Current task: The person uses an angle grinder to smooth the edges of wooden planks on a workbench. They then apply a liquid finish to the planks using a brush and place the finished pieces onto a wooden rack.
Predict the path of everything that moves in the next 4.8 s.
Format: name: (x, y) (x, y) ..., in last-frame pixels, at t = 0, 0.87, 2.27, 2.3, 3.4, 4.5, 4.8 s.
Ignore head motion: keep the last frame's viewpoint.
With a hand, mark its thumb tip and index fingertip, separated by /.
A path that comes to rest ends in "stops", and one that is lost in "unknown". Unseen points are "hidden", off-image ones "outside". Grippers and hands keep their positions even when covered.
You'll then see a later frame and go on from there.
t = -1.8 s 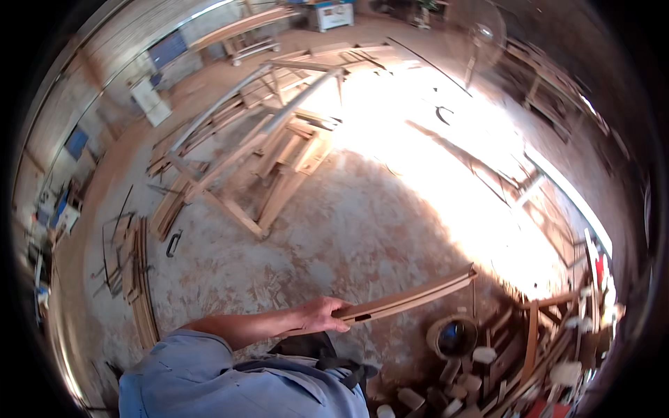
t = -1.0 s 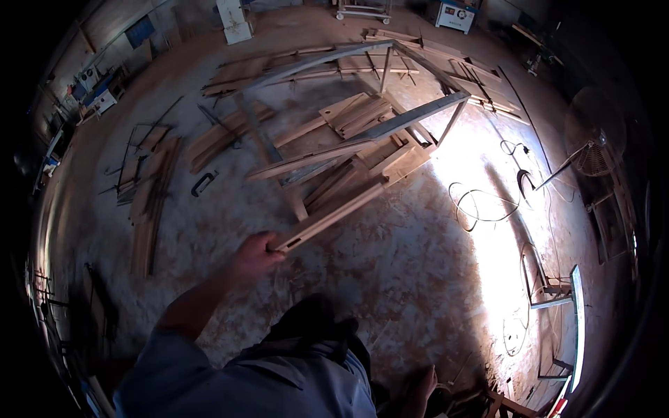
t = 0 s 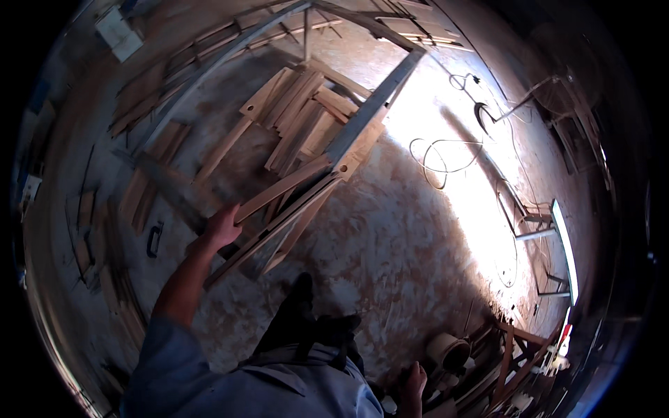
grooved wooden rail with mortise slot: (267, 195) (414, 185) (523, 136) (523, 136) (541, 104) (553, 64) (556, 67)
left hand: (239, 225)/(238, 206) (383, 213)/(374, 195) (520, 142)/(517, 137) (520, 142)/(518, 138) (544, 114)/(543, 114) (552, 63)/(552, 62) (552, 62)/(552, 61)
right hand: (416, 363)/(408, 367) (441, 326)/(434, 329) (574, 191)/(571, 191) (575, 185)/(572, 185) (574, 118)/(572, 119) (567, 86)/(568, 91) (566, 88)/(568, 94)

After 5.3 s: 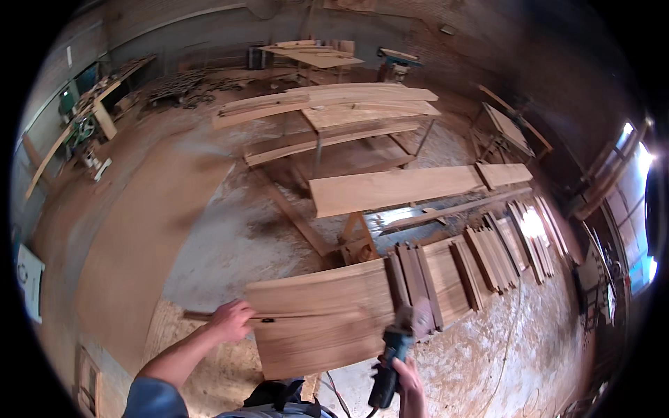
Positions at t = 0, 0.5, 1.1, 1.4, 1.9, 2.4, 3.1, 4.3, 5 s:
grooved wooden rail with mortise slot: (277, 317) (311, 329) (310, 330) (310, 330) (310, 330) (310, 330) (315, 333) stops
corded angle grinder: (395, 350) outside outside outside outside (402, 417) outside (398, 398) (395, 395)
left hand: (251, 326)/(255, 314) (288, 321)/(299, 314) outside/(378, 410) outside outside outside (280, 324)/(291, 306) (277, 319)/(294, 315) (277, 319)/(294, 315)
right hand: (392, 358)/(385, 357) (424, 407)/(410, 403) (421, 415)/(406, 410) (423, 414)/(407, 407) (426, 413)/(413, 404) (432, 414)/(415, 401) outside (387, 406)/(390, 406) (383, 404)/(387, 404)

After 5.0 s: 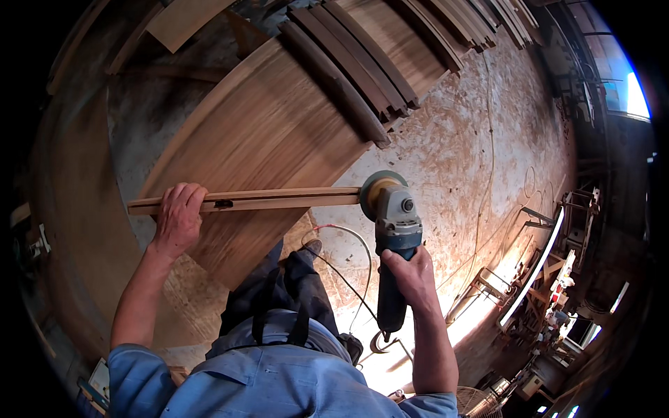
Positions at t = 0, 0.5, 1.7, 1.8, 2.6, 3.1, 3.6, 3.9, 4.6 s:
grooved wooden rail with mortise slot: (246, 200) hidden (217, 196) (216, 194) (205, 175) (168, 251) (147, 302) (141, 279) (112, 254)
corded angle grinder: (395, 249) (396, 248) (418, 281) (422, 283) (453, 287) (429, 280) (312, 273) (238, 255) (220, 193)
right hand: (385, 253)/(390, 243) (387, 252)/(391, 244) (441, 253)/(407, 245) (441, 257)/(408, 247) (459, 262)/(434, 251) (429, 210)/(405, 216) (328, 186)/(330, 189) (305, 180)/(312, 175) (304, 168)/(315, 163)

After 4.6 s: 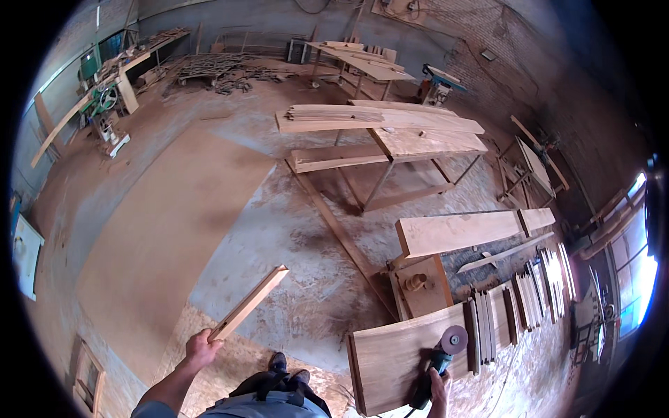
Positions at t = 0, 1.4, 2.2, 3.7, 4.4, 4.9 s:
grooved wooden rail with mortise slot: (240, 311) (186, 222) (187, 240) outside outside outside
left hand: (221, 342)/(214, 335) (175, 243)/(171, 241) (186, 267)/(182, 278) outside outside outside
right hand: (431, 370)/(433, 370) (327, 199)/(335, 195) (309, 127)/(304, 122) (145, 321)/(147, 316) outside outside

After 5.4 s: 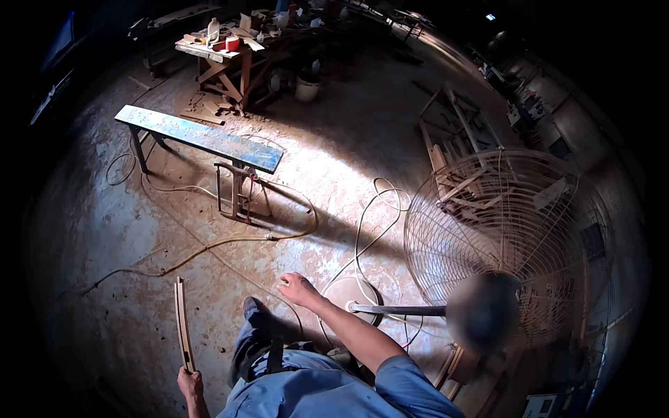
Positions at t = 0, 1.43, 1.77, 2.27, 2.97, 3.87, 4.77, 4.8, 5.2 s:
grooved wooden rail with mortise slot: (184, 336) (358, 89) (385, 90) (428, 86) (444, 112) (448, 112) hidden hidden hidden
grooved wooden rail with mortise slot: hidden (450, 93) (450, 93) (450, 93) (450, 93) (440, 108) (419, 153) (418, 155) (391, 191)
left hand: (193, 375)/(191, 372) (350, 77)/(348, 78) (379, 77)/(377, 77) (424, 72)/(428, 73) (448, 101)/(451, 104) (438, 98)/(442, 101) (418, 146)/(419, 149) (417, 149)/(419, 152) (392, 183)/(396, 191)
right hand: (277, 288)/(281, 279) (400, 168)/(399, 172) (397, 155)/(397, 158) (430, 109)/(431, 113) (418, 102)/(416, 106) (412, 97)/(409, 101) (338, 104)/(336, 106) (335, 102)/(334, 103) (308, 123)/(309, 125)

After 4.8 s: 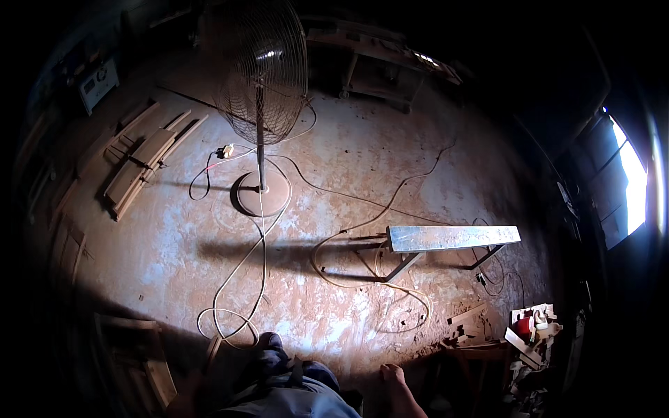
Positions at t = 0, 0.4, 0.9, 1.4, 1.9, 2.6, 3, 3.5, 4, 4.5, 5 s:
grooved wooden rail with mortise slot: (209, 361) (269, 234) (286, 190) (282, 169) (277, 97) (282, 38) (295, 31) (312, 39) stops
left hand: (210, 378)/(205, 377) (266, 253)/(256, 250) (286, 206)/(282, 206) (295, 178)/(288, 179) (284, 101)/(279, 102) (280, 37)/(282, 35) (295, 29)/(298, 29) (315, 37)/(316, 38) stops
right hand: (380, 366)/(378, 370) (388, 325)/(384, 329) (381, 153)/(379, 155) (365, 110)/(364, 115) (339, 54)/(338, 55) (328, 39)/(332, 45) (329, 38)/(330, 43) (334, 31)/(332, 35) stops

